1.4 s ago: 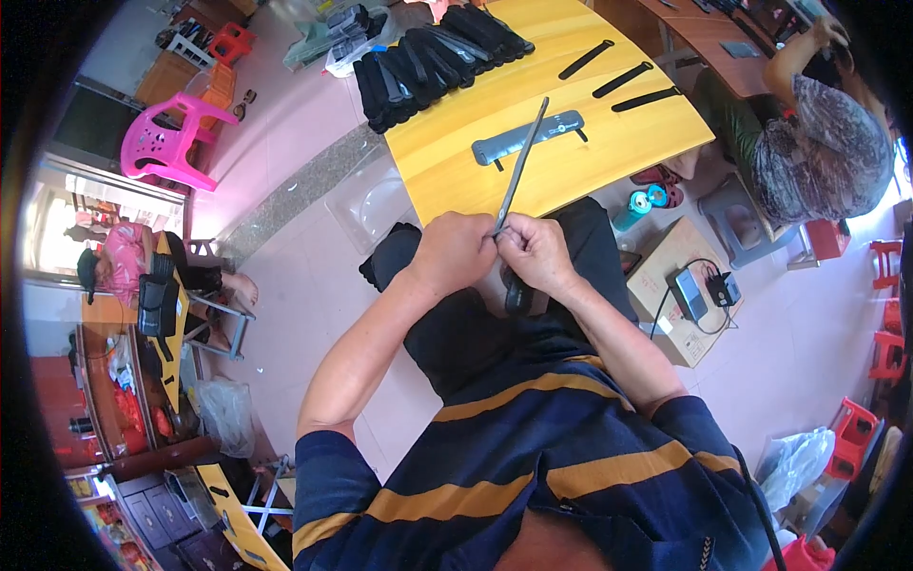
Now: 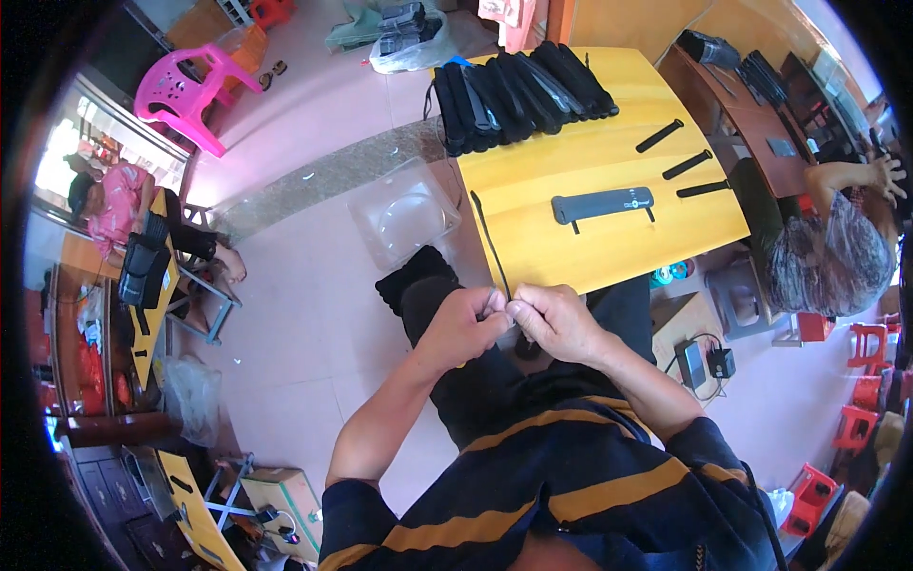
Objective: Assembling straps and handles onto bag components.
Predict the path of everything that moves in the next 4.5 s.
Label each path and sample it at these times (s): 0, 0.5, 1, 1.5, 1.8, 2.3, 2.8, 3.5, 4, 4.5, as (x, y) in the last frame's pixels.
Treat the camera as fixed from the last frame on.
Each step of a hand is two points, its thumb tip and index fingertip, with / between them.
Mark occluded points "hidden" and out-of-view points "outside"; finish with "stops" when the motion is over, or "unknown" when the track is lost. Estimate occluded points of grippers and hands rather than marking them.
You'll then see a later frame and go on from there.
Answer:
black hook-and-loop strap with logo: (491, 247) (538, 354) (613, 269) (638, 298) (579, 377) (361, 333) (442, 255) (531, 176) stops
black hook-and-loop strap with logo: (491, 247) (537, 353) (613, 269) (638, 298) (629, 375) (748, 331) (680, 334) (660, 331) (652, 327) (622, 337)
yellow-handled screwdriver: hidden hidden hidden (591, 403) (481, 390) (320, 352) (487, 206) hidden hidden (504, 154)
left hand: (508, 319)/(496, 327) (543, 430)/(521, 423) (637, 365)/(618, 358) (642, 352)/(619, 367) (552, 382)/(518, 372) (356, 306)/(338, 319) (541, 180)/(526, 189) (497, 222)/(494, 222) (517, 163)/(520, 160) (609, 299)/(614, 284)
right hand: (511, 308)/(521, 317) (571, 410)/(587, 415) (633, 337)/(635, 352) (641, 356)/(637, 360) (664, 380)/(675, 383) (776, 325)/(771, 337) (719, 343)/(715, 357) (700, 342)/(694, 350) (688, 344)/(684, 353) (660, 346)/(659, 357)

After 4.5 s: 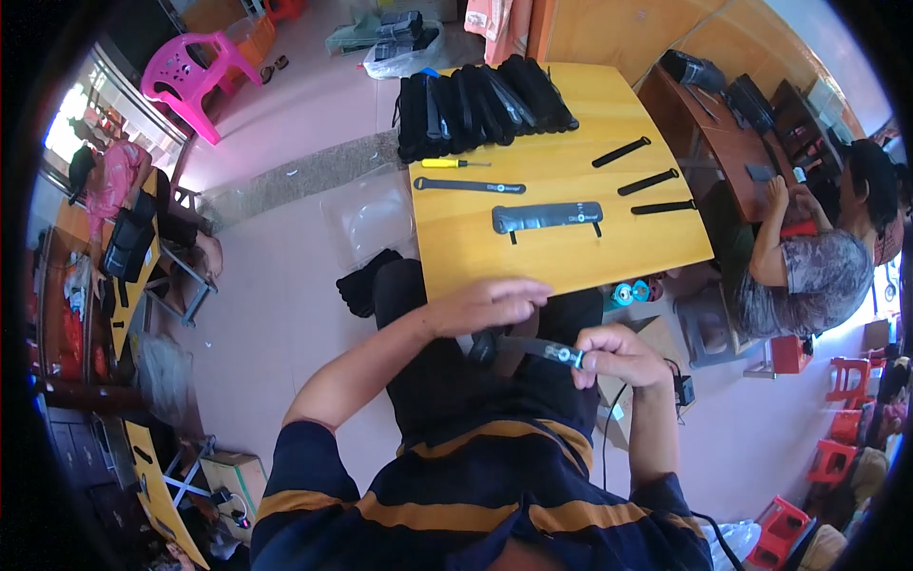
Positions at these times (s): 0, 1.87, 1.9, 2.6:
black hook-and-loop strap with logo: (542, 348) (550, 232) stops
left hand: (530, 308)/(544, 295) (493, 237)/(483, 250) stops
right hand: (583, 362)/(584, 373) (608, 219)/(608, 231) stops

